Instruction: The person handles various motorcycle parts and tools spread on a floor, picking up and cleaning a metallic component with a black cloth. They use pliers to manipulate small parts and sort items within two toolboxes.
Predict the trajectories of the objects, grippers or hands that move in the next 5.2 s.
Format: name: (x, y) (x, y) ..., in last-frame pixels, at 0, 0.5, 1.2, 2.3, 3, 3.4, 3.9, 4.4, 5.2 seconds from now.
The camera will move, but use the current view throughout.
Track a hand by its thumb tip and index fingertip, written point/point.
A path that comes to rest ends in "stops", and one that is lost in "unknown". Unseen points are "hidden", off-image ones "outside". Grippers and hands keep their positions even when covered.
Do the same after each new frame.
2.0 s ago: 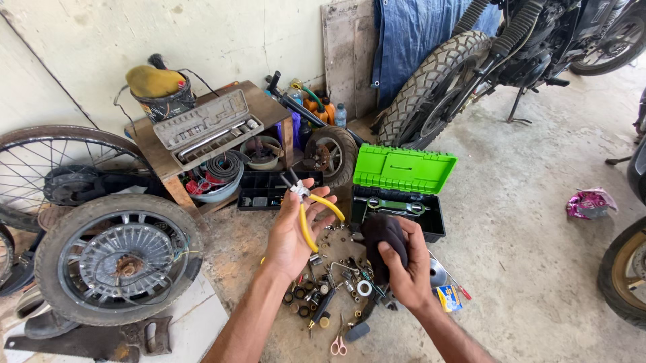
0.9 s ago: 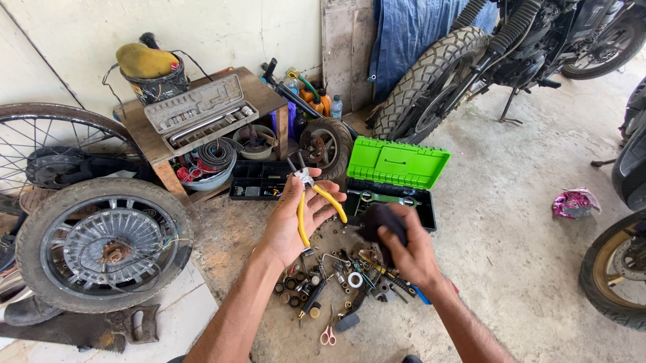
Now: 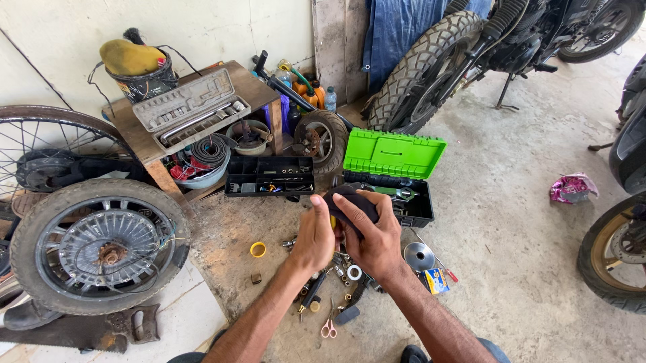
yellow-handled pliers: (332, 221) (336, 220) (328, 212) (337, 219) (334, 245) (336, 248) (361, 235) (376, 211) (378, 216)
black cloth: (351, 204) (388, 191) (372, 204) (393, 241) (369, 269) (369, 274) stops
left hand: (314, 200)/(345, 221) (317, 201)/(346, 211) (335, 222)/(322, 206) (343, 209)/(333, 208) (337, 227)/(333, 229) (340, 228)/(337, 230) (359, 214)/(361, 213) (367, 203)/(365, 195) (368, 207)/(364, 202)
right hand: (342, 218)/(338, 195) (381, 193)/(380, 173) (372, 209)/(382, 188) (389, 238)/(391, 220) (366, 261)/(363, 252) (364, 265)/(366, 250) (375, 230)/(370, 231) (388, 210)/(387, 204) (390, 216)/(386, 211)

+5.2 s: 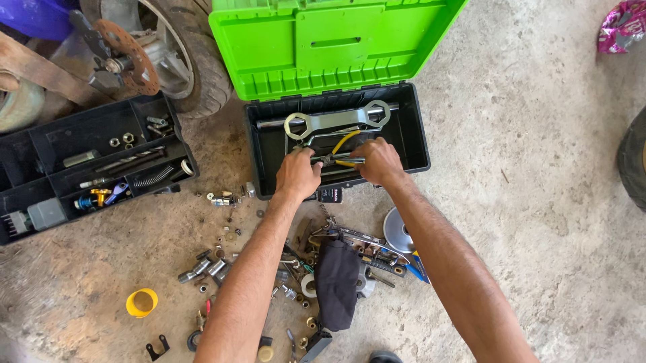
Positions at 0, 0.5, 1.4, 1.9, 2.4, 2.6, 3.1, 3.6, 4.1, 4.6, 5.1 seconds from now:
small metal spring: hidden hidden hidden hidden (277, 239) (261, 240) (231, 251) outside hidden hidden hidden
teal-handled toothbrush: (315, 254) (315, 254) (315, 254) (315, 254) (315, 254) (299, 249) (299, 254) (282, 292) hidden outside outside
left hand: (319, 165)/(311, 153) (299, 158)/(298, 148) (248, 218)/(246, 208) (254, 230)/(252, 219) (274, 243)/(271, 234) (264, 240)/(263, 235) (235, 259)/(229, 247) outside/(102, 356) unknown
right hand: (359, 169)/(351, 159) (359, 154)/(357, 144) (320, 216)/(328, 212) (314, 213)/(321, 210) (281, 243)/(280, 247) (292, 262)/(298, 255) (289, 265)/(290, 251) outside unknown

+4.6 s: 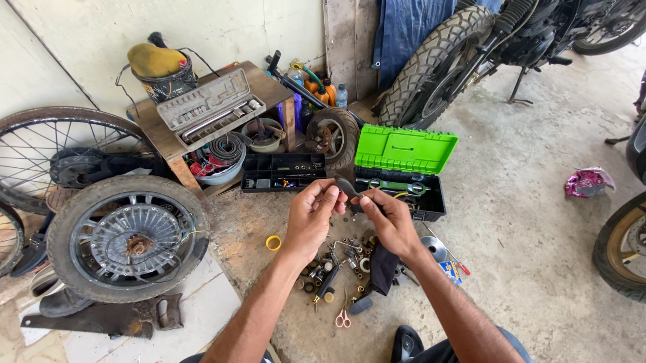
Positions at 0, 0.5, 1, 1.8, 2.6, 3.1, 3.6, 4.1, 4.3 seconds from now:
teal-handled toothbrush: (355, 197) (377, 188) (391, 181) (402, 177) (381, 176) (354, 199) (359, 194) (381, 187) (373, 204)
left hand: (336, 189)/(344, 186) (332, 186)/(344, 179) (326, 187)/(339, 178) (347, 194)/(339, 177) (338, 185)/(342, 176) (332, 181)/(337, 172) (336, 182)/(341, 174) (339, 185)/(342, 175) (336, 193)/(339, 187)
right hand: (363, 201)/(356, 202) (384, 196)/(373, 200) (397, 188)/(384, 195) (392, 182)/(373, 193) (357, 193)/(350, 193) (362, 203)/(346, 213) (367, 200)/(356, 208) (383, 195)/(368, 205) (379, 212)/(371, 215)

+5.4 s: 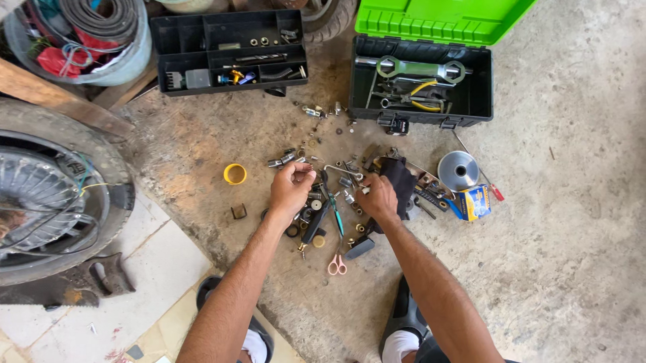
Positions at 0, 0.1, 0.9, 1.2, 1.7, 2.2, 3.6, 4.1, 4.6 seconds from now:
black cloth: (398, 186) (394, 184) (420, 203) (498, 334) hidden hidden hidden hidden hidden
small metal spring: (310, 169) (312, 171) (367, 153) (402, 175) (420, 267) hidden outside hidden hidden
left hand: (313, 173)/(312, 169) (316, 175)/(314, 170) (361, 162)/(363, 152) (397, 187)/(399, 172) (406, 278)/(421, 251) (462, 327)/(479, 255) outside unknown
right hand: (356, 193)/(363, 185) (360, 195)/(380, 184) (413, 168)/(410, 161) (430, 187)/(418, 169) outside/(468, 305) outside/(591, 262) (506, 331)/(481, 243) outside/(621, 268) outside/(575, 280)

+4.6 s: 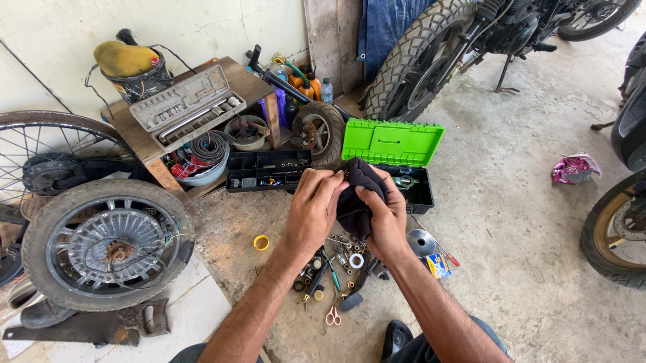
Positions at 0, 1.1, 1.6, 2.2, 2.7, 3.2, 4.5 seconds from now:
black cloth: (357, 197) (347, 198) (354, 200) (352, 204) (358, 207) (382, 200) (377, 246)
small metal spring: (345, 175) hidden (340, 179) (334, 175) (346, 185) (318, 193) (351, 219)
left hand: (345, 185)/(342, 172) (333, 183)/(325, 170) (341, 189)/(335, 181) (332, 182)/(329, 175) (343, 197)/(344, 182) (317, 194)/(320, 185) (350, 218)/(350, 216)
right hand: (361, 187)/(361, 168) (356, 184)/(351, 167) (364, 182)/(356, 169) (366, 186)/(359, 169) (369, 187)/(359, 173) (403, 178)/(393, 166) (379, 244)/(377, 236)

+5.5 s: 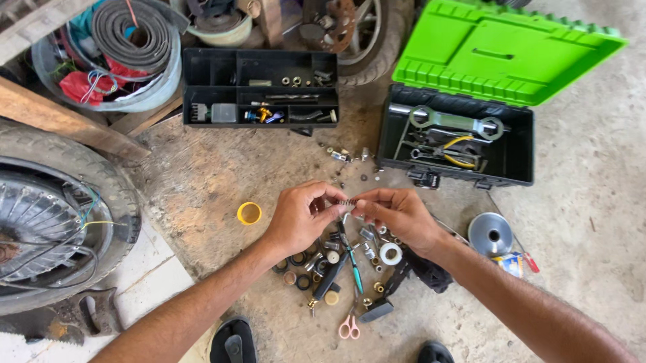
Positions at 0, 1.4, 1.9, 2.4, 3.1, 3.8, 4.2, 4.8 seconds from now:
L-shaped silver socket wrench: (363, 223) (363, 223) (363, 223) (363, 223) (365, 225) (364, 222) (380, 217) (381, 221)
left hand: (344, 209)/(342, 201) (294, 141)/(293, 128) (293, 172)/(292, 162) (313, 205)/(314, 199) (327, 225)/(327, 217) (339, 231)/(340, 223) (347, 232)/(349, 225) (367, 227)/(369, 215)
right hand: (363, 206)/(352, 205) (344, 110)/(349, 111) (391, 144)/(395, 142) (386, 207)/(392, 192) (385, 238)/(387, 229) (376, 246)/(382, 235) (395, 231)/(397, 229) (400, 228)/(396, 223)

